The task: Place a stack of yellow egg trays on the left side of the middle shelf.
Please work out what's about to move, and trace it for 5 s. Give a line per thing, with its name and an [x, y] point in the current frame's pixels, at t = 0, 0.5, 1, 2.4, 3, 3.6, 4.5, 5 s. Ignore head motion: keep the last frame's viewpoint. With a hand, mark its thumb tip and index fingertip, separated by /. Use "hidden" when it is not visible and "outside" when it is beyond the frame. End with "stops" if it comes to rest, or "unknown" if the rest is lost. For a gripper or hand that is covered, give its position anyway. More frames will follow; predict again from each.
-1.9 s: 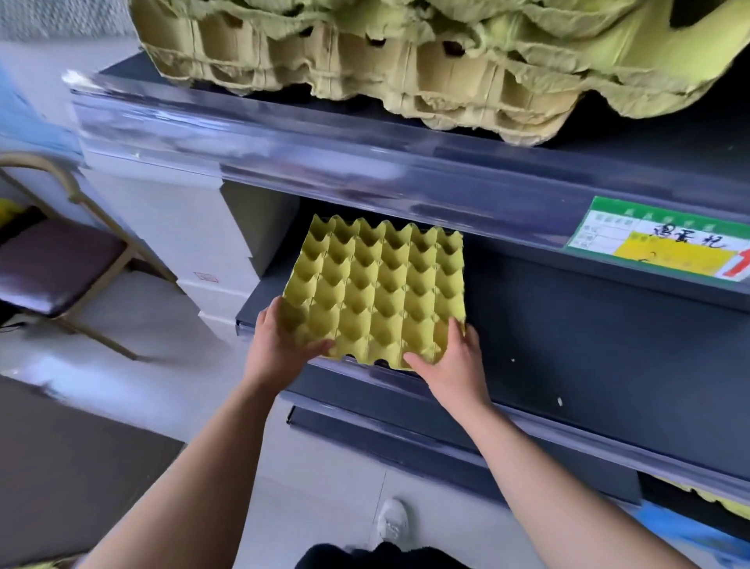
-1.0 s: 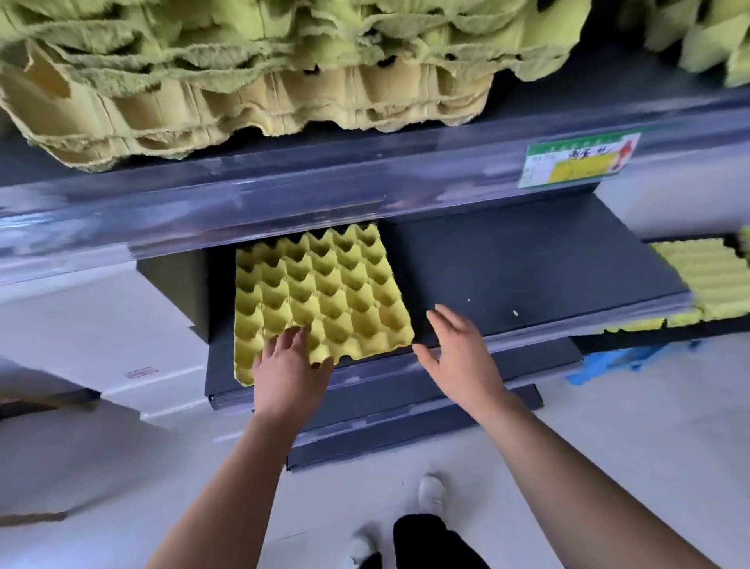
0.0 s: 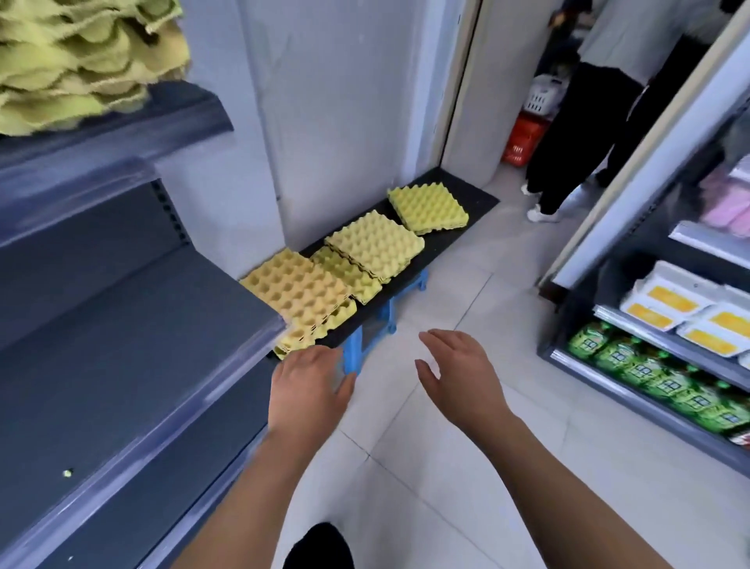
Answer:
yellow egg tray stack: [428, 206] [428, 206] [428, 206] [428, 199] [430, 195] [434, 180] [435, 152] [412, 134]
left hand: [347, 379]/[335, 367] [419, 230]/[409, 224] [447, 186]/[439, 179] [427, 221]/[409, 212] [432, 212]/[411, 205] [432, 193]/[410, 188] [432, 165]/[416, 160] [421, 144]/[394, 147]
right hand: [422, 369]/[425, 341] [472, 235]/[478, 218] [488, 189]/[491, 176] [449, 214]/[451, 203] [452, 209]/[452, 199] [455, 191]/[455, 182] [460, 161]/[456, 152] [442, 143]/[430, 130]

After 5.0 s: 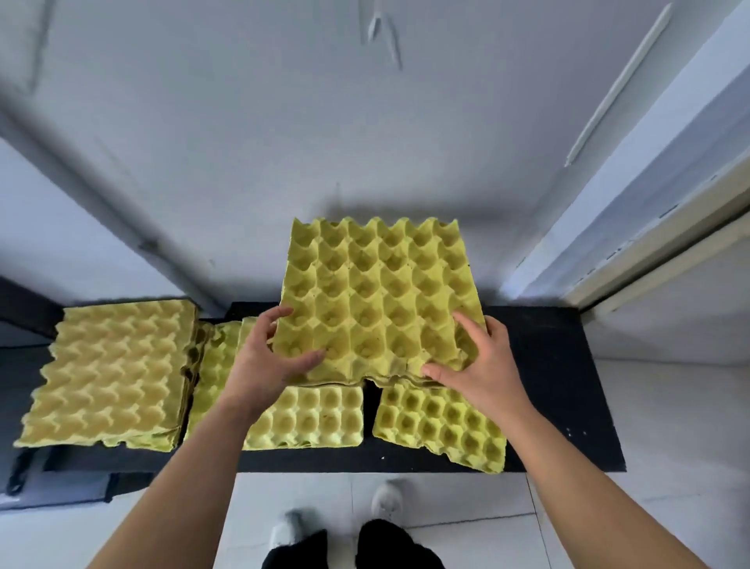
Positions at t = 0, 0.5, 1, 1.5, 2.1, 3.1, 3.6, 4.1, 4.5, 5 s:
yellow egg tray stack: [377, 299] outside outside outside outside outside outside outside outside hidden
left hand: [330, 353]/[298, 306] outside outside outside unknown
right hand: [421, 368]/[452, 308] [66, 488]/[137, 369] outside outside outside outside outside outside outside outside

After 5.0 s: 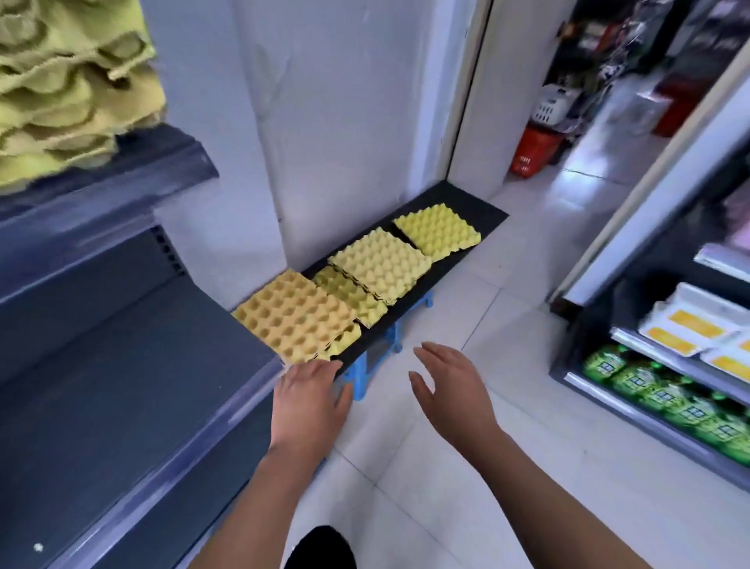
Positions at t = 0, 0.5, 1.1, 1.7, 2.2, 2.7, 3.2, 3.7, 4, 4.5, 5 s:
bright yellow egg tray stack: [437, 231] [437, 231] [437, 231] [437, 231] [436, 227] [431, 214] [393, 243] [383, 253] [385, 247] [385, 230] [388, 223]
left hand: [345, 393]/[337, 376] [426, 254]/[419, 246] [462, 201]/[453, 197] [438, 213]/[426, 211] [436, 240]/[415, 238] [431, 226]/[404, 221] [396, 258]/[372, 266] [385, 269]/[363, 278] [385, 259]/[362, 266] [386, 248]/[363, 254] [400, 247]/[376, 260]
right hand: [415, 376]/[418, 352] [475, 261]/[480, 247] [501, 206]/[501, 198] [468, 205]/[468, 202] [459, 232]/[458, 221] [455, 221]/[452, 211] [420, 242]/[413, 231] [414, 255]/[407, 239] [415, 249]/[409, 232] [415, 231]/[410, 215] [420, 217]/[406, 202]

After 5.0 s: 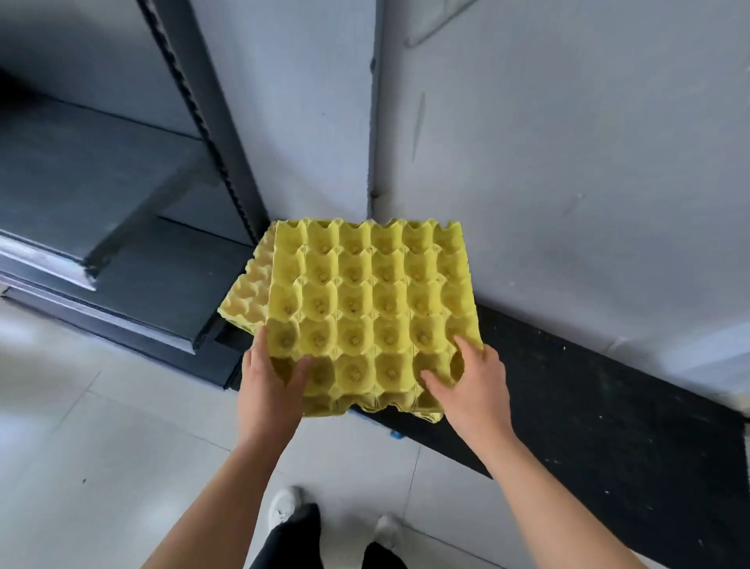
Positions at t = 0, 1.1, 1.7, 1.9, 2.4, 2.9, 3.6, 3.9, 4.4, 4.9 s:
bright yellow egg tray stack: [370, 314] outside outside outside outside outside outside outside outside outside
left hand: [310, 352]/[265, 321] outside outside outside outside outside outside outside outside outside
right hand: [420, 368]/[455, 331] outside outside outside outside outside outside outside outside outside

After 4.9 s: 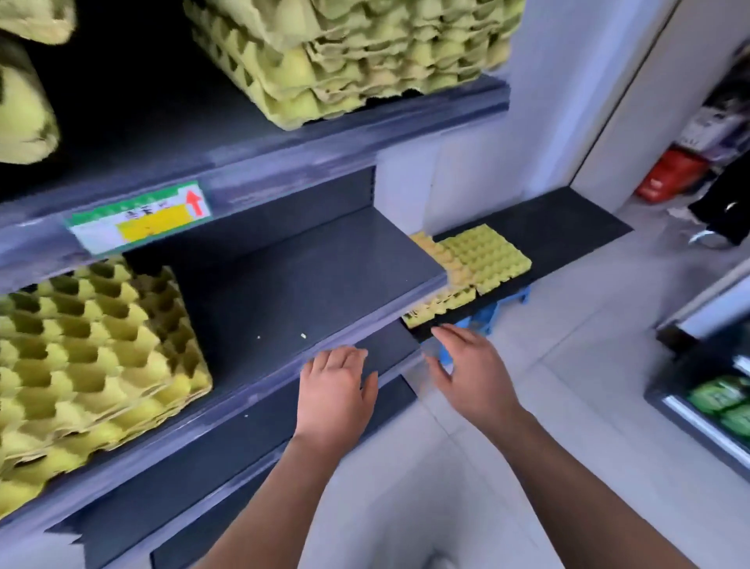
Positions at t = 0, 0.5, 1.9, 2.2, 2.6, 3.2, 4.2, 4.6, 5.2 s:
greenish-yellow egg tray stack: [485, 257] [485, 257] [485, 257] [487, 249] [494, 245] [529, 210] [500, 276] [388, 301] [176, 323]
left hand: [369, 393]/[360, 369] [529, 305]/[519, 294] [497, 262]/[478, 261] [491, 269]/[467, 268] [500, 267]/[474, 260] [535, 231]/[508, 236] [524, 323]/[499, 339] [395, 365]/[351, 389] [146, 402]/[41, 453]
right hand: [432, 362]/[436, 341] [578, 303]/[578, 287] [528, 248]/[523, 242] [515, 257]/[511, 249] [520, 256]/[518, 245] [553, 218]/[546, 206] [529, 272]/[499, 247] [434, 293]/[403, 259] [258, 323]/[246, 269]

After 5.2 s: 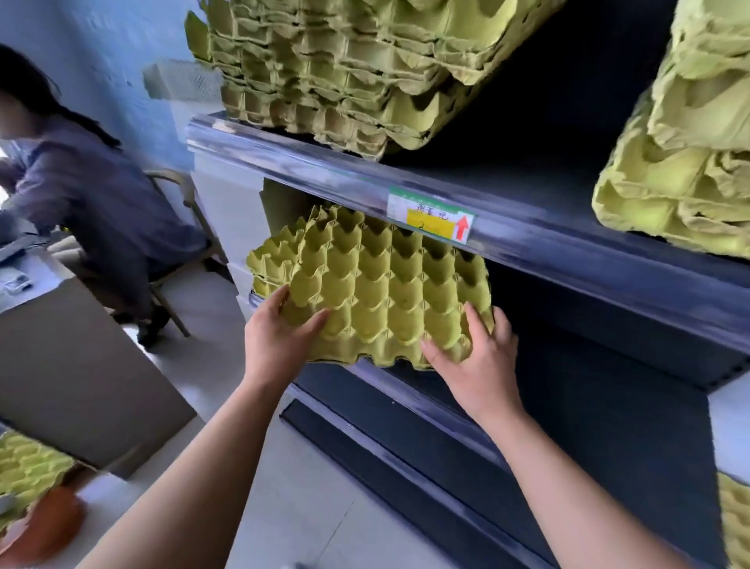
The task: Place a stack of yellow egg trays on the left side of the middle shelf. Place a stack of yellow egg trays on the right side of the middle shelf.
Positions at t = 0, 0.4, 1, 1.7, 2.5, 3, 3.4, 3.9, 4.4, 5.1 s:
greenish-yellow egg tray stack: [387, 289] [336, 261] [334, 247] [319, 243] hidden hidden hidden hidden hidden hidden
tan-yellow egg tray stack: [736, 516] [736, 516] [736, 516] [736, 516] [736, 516] [736, 516] [736, 516] [736, 516] [728, 536] outside
left hand: [330, 310]/[287, 283] [291, 281]/[266, 242] [295, 255]/[277, 231] [299, 291]/[310, 282] outside outside outside outside/[717, 555] outside/[634, 502] outside/[699, 512]
right hand: [423, 341]/[466, 303] [357, 299]/[413, 278] [352, 273]/[402, 262] [368, 326]/[396, 317] outside outside outside outside outside outside

